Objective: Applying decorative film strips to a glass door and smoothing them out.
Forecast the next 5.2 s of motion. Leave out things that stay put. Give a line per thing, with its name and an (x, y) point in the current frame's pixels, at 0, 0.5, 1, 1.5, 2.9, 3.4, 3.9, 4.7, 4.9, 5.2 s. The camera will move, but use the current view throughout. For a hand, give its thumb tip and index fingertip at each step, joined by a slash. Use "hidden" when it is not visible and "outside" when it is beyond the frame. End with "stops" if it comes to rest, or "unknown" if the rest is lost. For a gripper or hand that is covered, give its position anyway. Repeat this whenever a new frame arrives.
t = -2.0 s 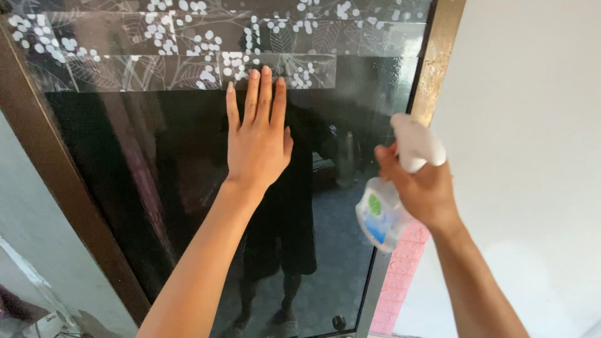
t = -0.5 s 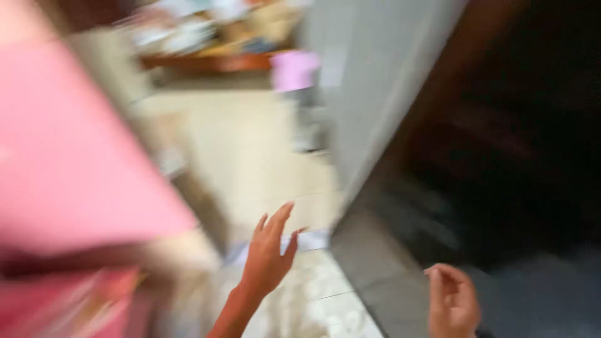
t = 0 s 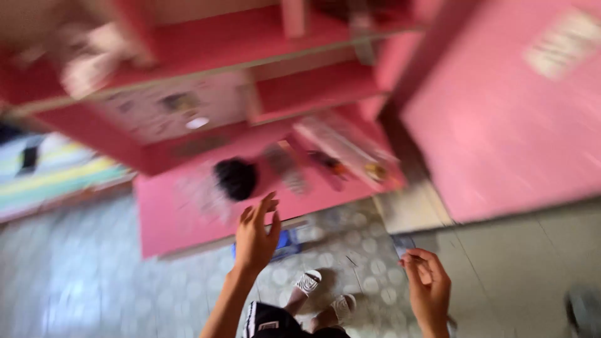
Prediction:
short leaf-patterned film strip: hidden hidden hidden hidden (212, 204) (226, 211) (370, 213) outside hidden hidden
crumpled black cloth: (236, 178) (236, 178) (229, 171) (244, 162) (244, 162) (244, 162) (244, 162) hidden hidden hidden
film strip with dense white blossoms: hidden (219, 195) (219, 195) (207, 186) (230, 187) (230, 187) (230, 187) hidden hidden hidden
left hand: (276, 216)/(276, 196) (185, 268)/(176, 254) (214, 236)/(203, 213) (208, 231)/(192, 211) (216, 242)/(211, 228) (225, 217)/(226, 218) (347, 202)/(352, 200) outside unknown
right hand: (407, 261)/(408, 255) (266, 239)/(264, 234) (221, 192)/(208, 176) (204, 195)/(192, 186) (229, 215)/(217, 198) (275, 233)/(273, 216) (393, 218)/(383, 211) outside unknown

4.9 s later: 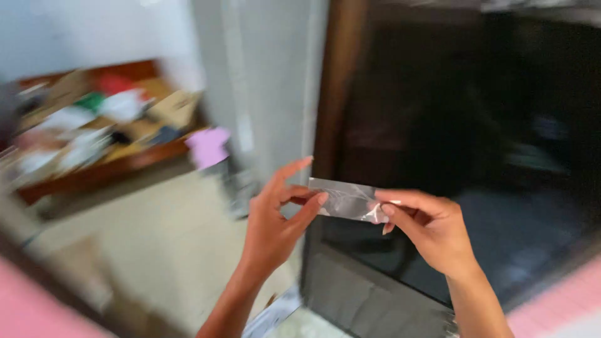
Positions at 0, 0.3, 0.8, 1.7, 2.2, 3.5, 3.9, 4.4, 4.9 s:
short leaf-patterned film strip: (349, 201) (569, 147) outside outside outside outside outside outside outside
left hand: (322, 198)/(309, 165) (507, 133)/(526, 122) outside outside outside outside outside outside outside
right hand: (386, 209)/(380, 191) (595, 173)/outside outside outside outside outside outside outside outside

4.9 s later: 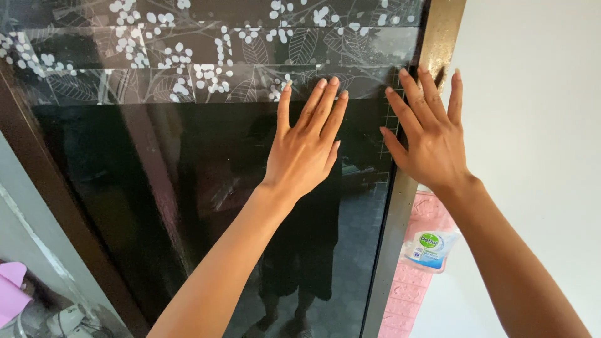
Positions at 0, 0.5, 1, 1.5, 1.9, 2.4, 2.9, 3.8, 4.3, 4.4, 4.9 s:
left hand: (338, 138)/(345, 93) (334, 135)/(344, 92) (303, 143)/(305, 110) outside outside unknown
right hand: (382, 122)/(386, 92) (387, 128)/(390, 97) (389, 166)/(390, 146) (302, 311)/(306, 311) outside unknown

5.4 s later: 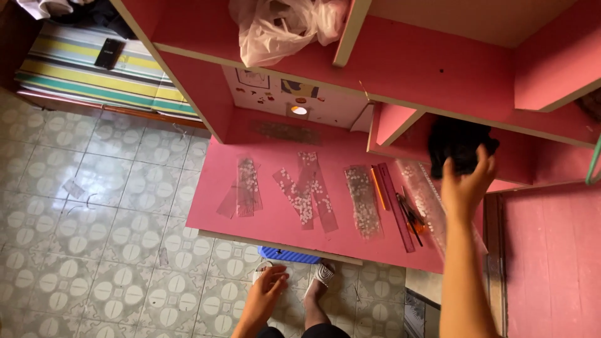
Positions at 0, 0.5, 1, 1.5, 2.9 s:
long floral film strip: (317, 191) (317, 191) (310, 189) (341, 212) outside
left hand: (284, 277)/(286, 270) (261, 255)/(258, 235) (247, 247)/(253, 217) (250, 242)/(254, 215) (408, 297)/(413, 299)
right hand: (451, 162)/(478, 149) (316, 238)/(317, 211) (316, 235)/(320, 214) (350, 228)/(358, 213) outside

